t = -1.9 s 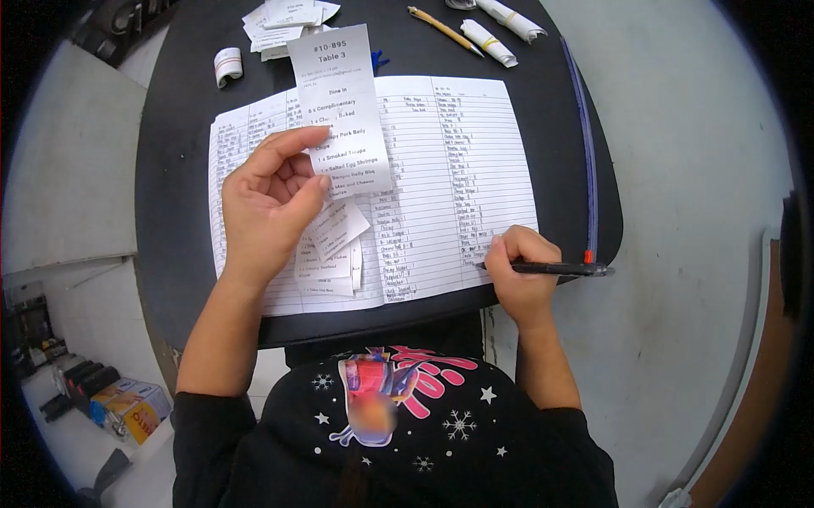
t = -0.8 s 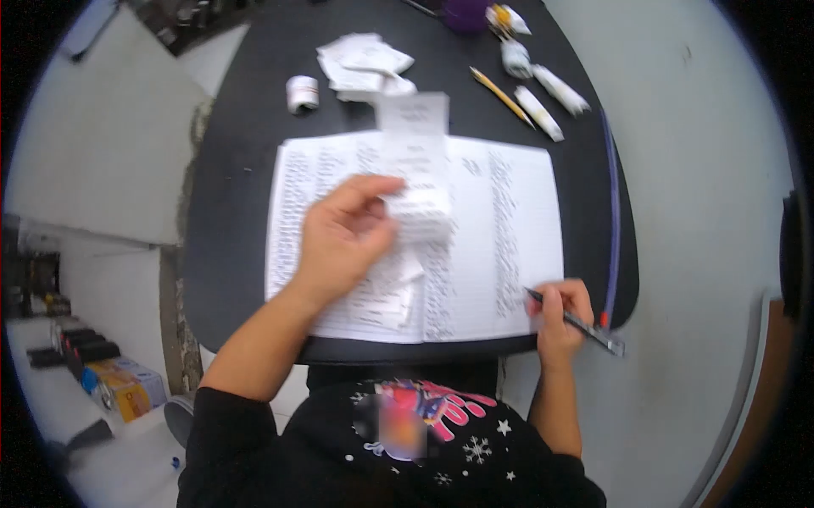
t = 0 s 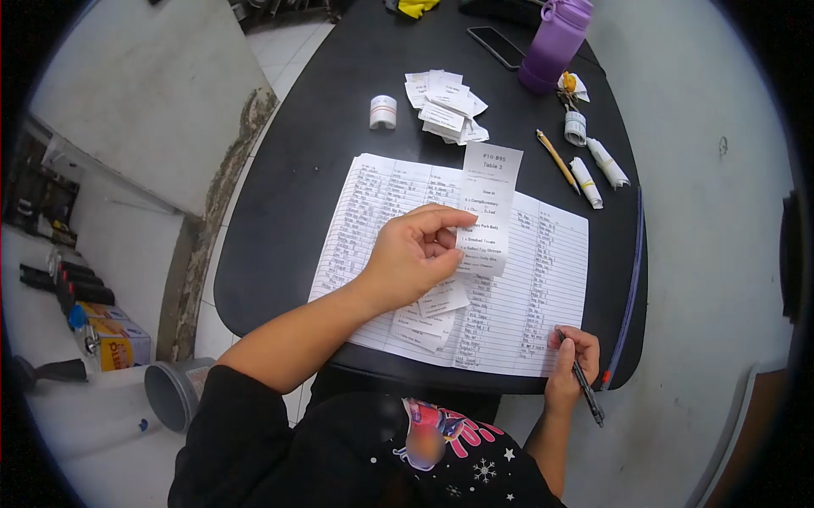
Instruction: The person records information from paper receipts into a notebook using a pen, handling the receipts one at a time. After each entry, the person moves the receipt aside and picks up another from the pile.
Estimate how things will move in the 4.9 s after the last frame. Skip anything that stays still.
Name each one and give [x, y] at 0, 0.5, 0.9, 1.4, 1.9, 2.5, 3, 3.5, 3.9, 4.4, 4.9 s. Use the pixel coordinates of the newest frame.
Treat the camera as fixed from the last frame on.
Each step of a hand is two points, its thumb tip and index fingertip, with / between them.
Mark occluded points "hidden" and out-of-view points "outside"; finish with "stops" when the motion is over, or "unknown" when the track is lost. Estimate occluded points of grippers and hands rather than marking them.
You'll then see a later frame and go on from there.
right hand: [567, 340]/[567, 333] [567, 340]/[566, 333] [567, 340]/[566, 333] [568, 340]/[566, 333] [566, 339]/[565, 339] [541, 347]/[549, 368] [539, 347]/[549, 366] [544, 347]/[552, 367] stops

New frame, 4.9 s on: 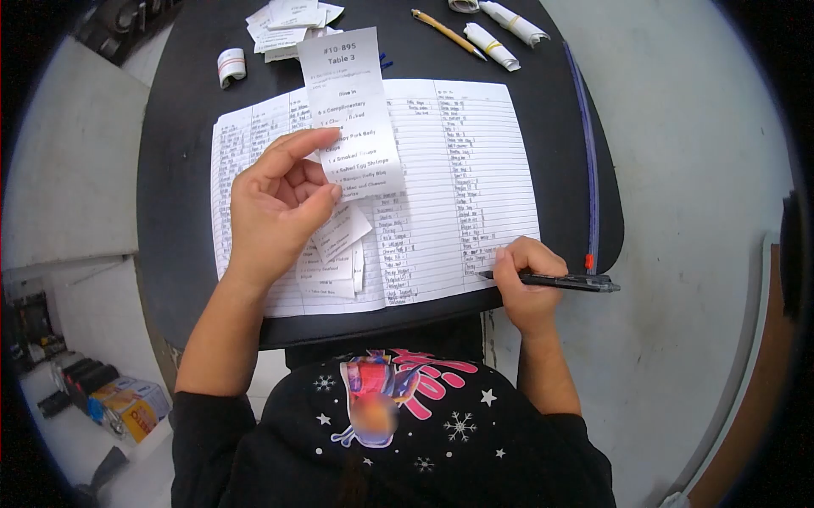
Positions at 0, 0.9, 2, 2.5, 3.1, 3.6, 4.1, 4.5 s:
black pen: [549, 281] [550, 280] [553, 281] [556, 282] [559, 281] [561, 280] [569, 278] [572, 281]
right hand: [498, 251]/[515, 275] [501, 250]/[518, 273] [507, 249]/[524, 273] [509, 250]/[526, 273] [513, 248]/[529, 274] [516, 248]/[528, 270] [544, 240]/[538, 233] [547, 239]/[537, 234]

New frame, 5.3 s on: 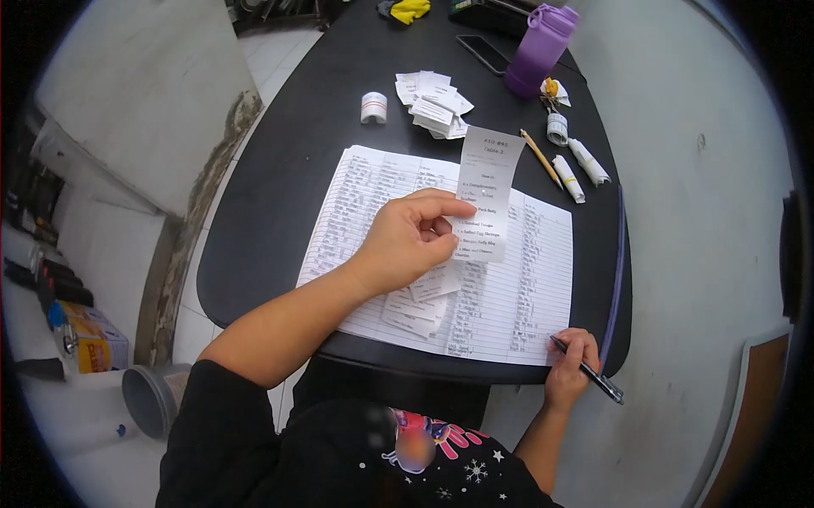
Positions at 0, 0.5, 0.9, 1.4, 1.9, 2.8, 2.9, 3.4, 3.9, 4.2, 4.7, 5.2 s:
black pen: [588, 370] [591, 363] [573, 365] [565, 368] [568, 369] [568, 369] [568, 369] [573, 369] stops
right hand: [578, 338]/[565, 341] [567, 335]/[567, 346] [535, 340]/[543, 359] [527, 339]/[536, 359] [530, 340]/[540, 360] [532, 340]/[540, 360] [532, 340]/[540, 360] [538, 341]/[544, 360] [533, 342]/[541, 360] [535, 342]/[542, 361] [538, 342]/[547, 362] [542, 341]/[551, 363]

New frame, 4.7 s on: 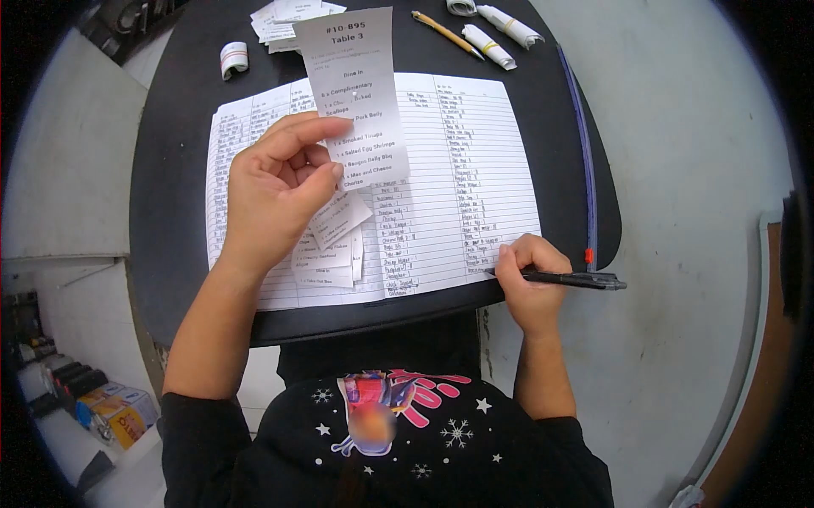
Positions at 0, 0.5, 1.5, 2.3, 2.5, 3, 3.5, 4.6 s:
black pen: [557, 278] [558, 280] [575, 269] [548, 287] [548, 285] [549, 287] [551, 288] [556, 286]
right hand: [501, 250]/[520, 272] [505, 247]/[525, 272] [524, 243]/[536, 262] [490, 260]/[507, 281] [492, 259]/[510, 280] [495, 257]/[514, 280] [499, 257]/[516, 280] [506, 255]/[522, 280]

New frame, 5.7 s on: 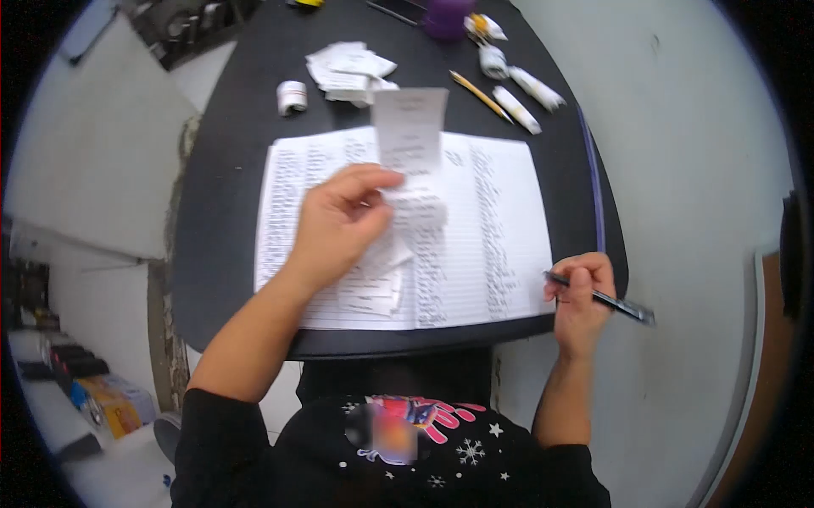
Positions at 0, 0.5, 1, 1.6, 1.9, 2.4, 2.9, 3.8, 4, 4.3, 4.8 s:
black pen: [599, 297] [487, 195] [490, 205] [507, 197] [450, 255] [434, 267] [459, 233] [513, 205] stops
long paper receipt (Table 3): [410, 159] [407, 150] [364, 143] [348, 73] stops
short paper receipt (Table 5): [385, 254] [385, 254] [385, 254] [385, 254] [385, 254] [365, 234] [391, 218] [416, 173] stops
left hand: [386, 214]/[401, 181] [380, 211]/[393, 177] [359, 176]/[359, 154] [317, 72]/[306, 54] [338, 216]/[342, 195] [338, 225]/[330, 207] [354, 199]/[353, 194] [393, 225]/[388, 232] [395, 221]/[388, 225] [397, 221]/[385, 218] [394, 213]/[393, 211]
right hand: [578, 263]/[568, 264] [422, 176]/[444, 164] [439, 170]/[461, 181] [474, 140]/[475, 159] [416, 259]/[404, 225] [406, 278]/[389, 243] [403, 213]/[410, 210] [441, 162]/[423, 185] stops

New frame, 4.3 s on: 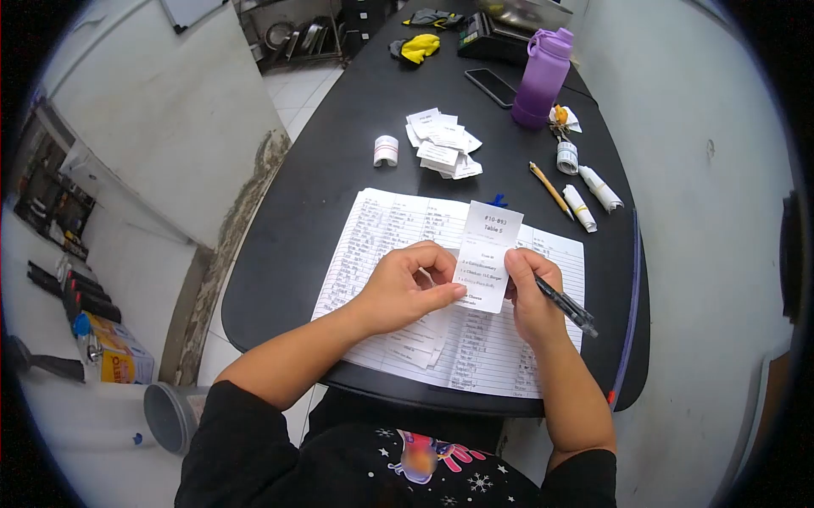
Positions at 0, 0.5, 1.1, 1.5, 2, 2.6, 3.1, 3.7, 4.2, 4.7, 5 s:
black pen: [556, 298] [558, 297] [555, 299] [611, 272] [618, 277] [600, 268] [608, 268] [605, 256] [597, 254] stops
short paper receipt (Table 5): [485, 258] [483, 258] [478, 255] [466, 249] stops
left hand: [461, 293]/[452, 287] [460, 285]/[459, 283] [462, 287]/[468, 277] [450, 273]/[459, 269] [441, 272]/[448, 268] [441, 272]/[451, 268] stops
right hand: [508, 253]/[490, 266] [509, 254]/[488, 263] [500, 258]/[484, 276] [603, 224]/[549, 232] [595, 249]/[590, 272] [583, 243]/[580, 267] [578, 244]/[584, 260] [573, 242]/[582, 259] [567, 243]/[577, 260] stops

